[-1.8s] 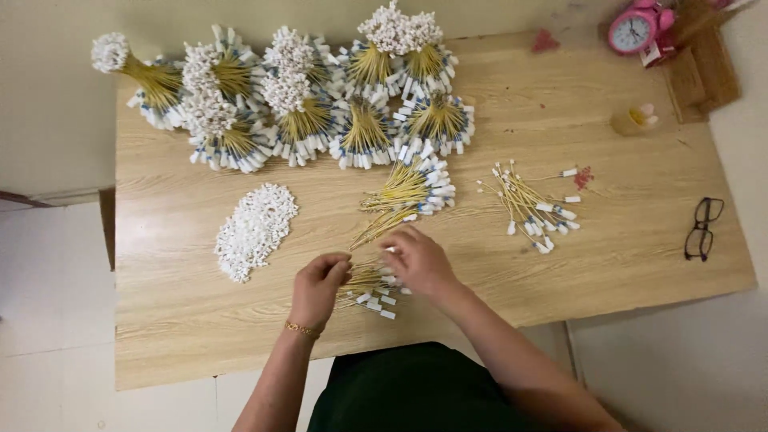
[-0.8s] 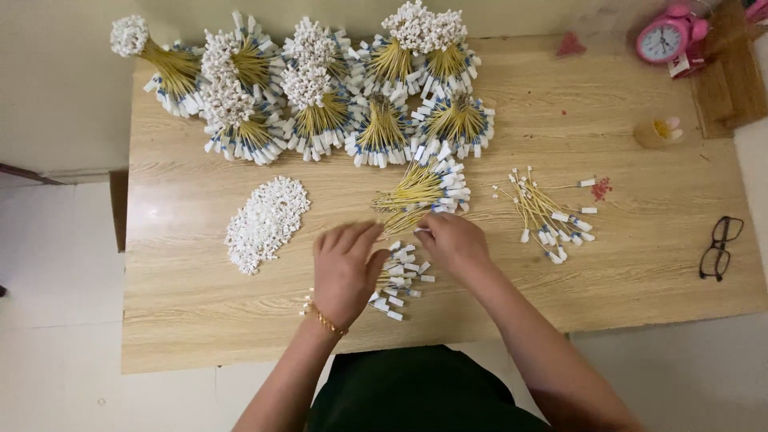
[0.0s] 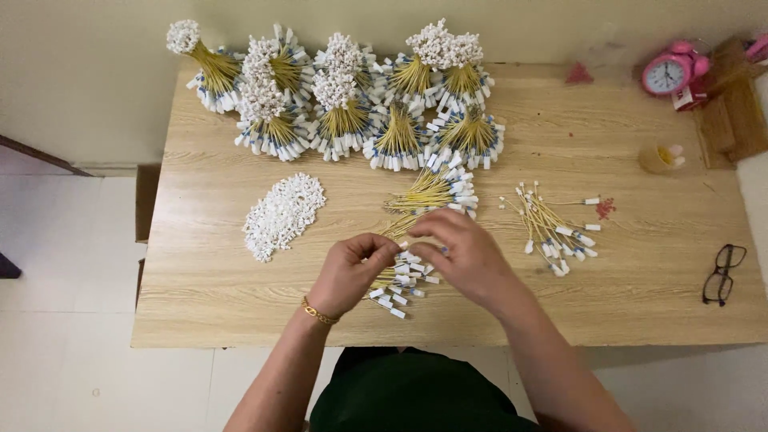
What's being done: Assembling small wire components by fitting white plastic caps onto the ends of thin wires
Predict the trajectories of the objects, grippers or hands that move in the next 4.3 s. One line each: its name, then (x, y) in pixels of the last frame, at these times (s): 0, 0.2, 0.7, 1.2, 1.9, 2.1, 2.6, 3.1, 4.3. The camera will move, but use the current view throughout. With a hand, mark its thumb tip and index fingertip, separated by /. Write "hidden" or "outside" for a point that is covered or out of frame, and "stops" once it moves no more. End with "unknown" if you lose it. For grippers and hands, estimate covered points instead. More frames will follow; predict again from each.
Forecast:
yellow wire with white connector: (403, 241) (399, 241) (407, 246) (401, 244) (407, 232) (413, 232) (412, 222) (404, 238) (400, 240)
left hand: (397, 248)/(398, 251) (390, 241)/(395, 243) (398, 245)/(403, 243) (393, 241)/(395, 240) (348, 229)/(345, 226) (313, 229)/(311, 222) (320, 215)/(317, 211) (391, 239)/(387, 228) (393, 246)/(392, 237)
right hand: (415, 249)/(409, 237) (402, 242)/(399, 241) (409, 252)/(409, 255) (405, 246)/(402, 247) (408, 238)/(408, 237) (411, 237)/(410, 234) (410, 225)/(408, 223) (407, 239)/(405, 241) (401, 242)/(399, 246)

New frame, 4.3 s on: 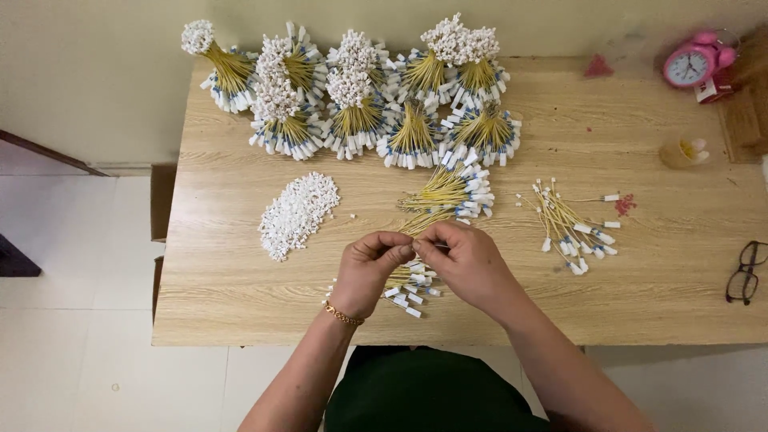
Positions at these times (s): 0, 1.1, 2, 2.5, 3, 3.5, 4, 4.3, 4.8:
yellow wire with white connector: (418, 242) (425, 248) (420, 253) (387, 260) hidden hidden hidden hidden hidden
yellow wire with white connector: hidden hidden hidden (430, 227) (426, 229) (451, 216) (469, 250) (466, 240) (427, 250)
left hand: (411, 248)/(409, 239) (411, 252)/(413, 244) (414, 257)/(414, 250) (362, 274)/(362, 269) (387, 252)/(391, 247) (434, 223)/(436, 203) (463, 251)/(466, 251) (413, 249)/(417, 251) (423, 256)/(426, 256)
right hand: (420, 245)/(419, 249) (430, 245)/(435, 252) (421, 251)/(429, 256) (465, 231)/(466, 221) (456, 231)/(461, 222) (477, 222)/(478, 218) (486, 250)/(484, 261) (521, 237)/(521, 249) (435, 255)/(428, 251)

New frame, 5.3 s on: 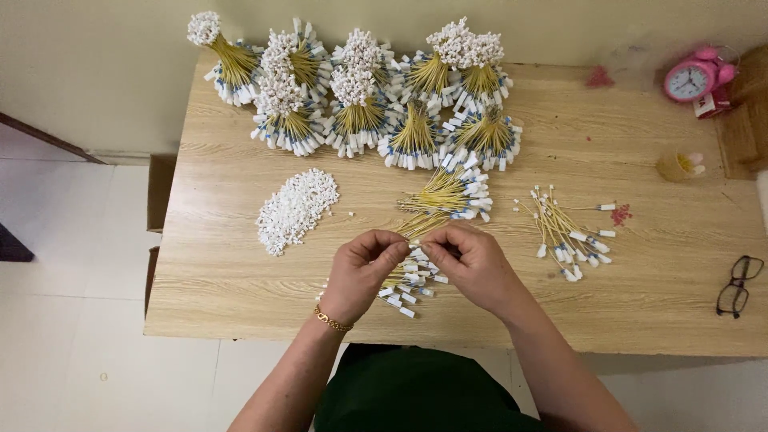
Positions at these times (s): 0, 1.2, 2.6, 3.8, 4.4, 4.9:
yellow wire with white connector: (420, 245) (427, 227) (439, 251) (431, 247) (435, 250) (438, 250)
small white plastic cap: (352, 215) hidden hidden (414, 241) (420, 251) (422, 250)
left hand: (405, 246)/(405, 243) (354, 214)/(353, 212) (424, 251)/(429, 248) (407, 240)/(415, 235) (414, 250)/(421, 245) (416, 249)/(424, 246)
right hand: (424, 246)/(425, 247) (423, 230)/(423, 227) (441, 252)/(442, 256) (432, 276)/(430, 268) (440, 257)/(442, 261) (446, 258)/(450, 260)

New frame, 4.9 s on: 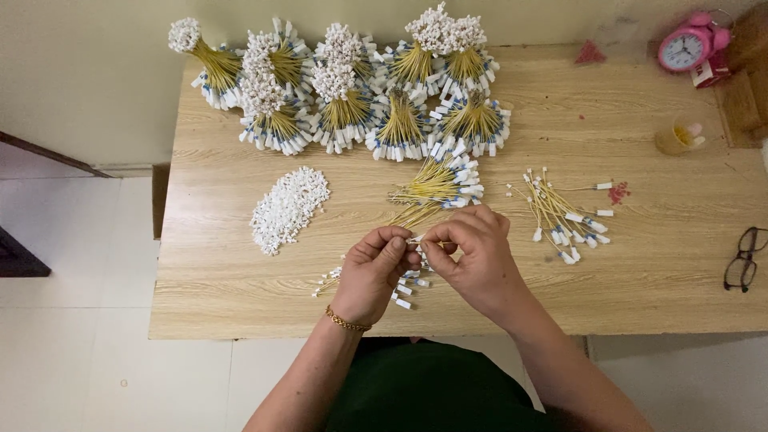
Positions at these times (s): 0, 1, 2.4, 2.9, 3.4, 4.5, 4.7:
yellow wire with white connector: hidden hidden (430, 230) (427, 242) (403, 251) (421, 223) (418, 228)
left hand: (400, 239)/(408, 235) (400, 250)/(402, 245) (425, 234)/(430, 234) (382, 255)/(386, 256) (398, 250)/(401, 253) (351, 211)/(346, 211) (378, 222)/(375, 213)
right hand: (426, 245)/(429, 247) (414, 254)/(413, 254) (437, 228)/(438, 230) (473, 240)/(478, 234) (404, 259)/(403, 249) (414, 225)/(417, 222) (414, 230)/(416, 230)

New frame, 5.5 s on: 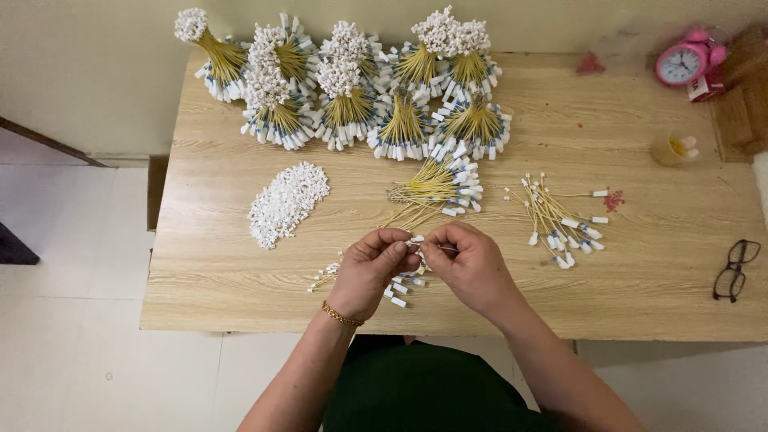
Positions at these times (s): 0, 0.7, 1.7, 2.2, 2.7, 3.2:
yellow wire with white connector: (430, 245) (431, 245) (411, 241) (415, 245) (412, 242) (406, 244)
small white plastic cap: (409, 242) (406, 242) (394, 234) (399, 241) (396, 242) (393, 244)
left hand: (402, 245)/(408, 238) (400, 244)/(405, 236) (386, 235)/(392, 230) (392, 243)/(396, 238) (388, 244)/(393, 238) (385, 246)/(389, 240)
right hand: (424, 247)/(428, 249) (418, 245)/(425, 247) (419, 246)/(410, 243) (410, 243)/(420, 250) (407, 243)/(416, 251) (399, 246)/(409, 254)

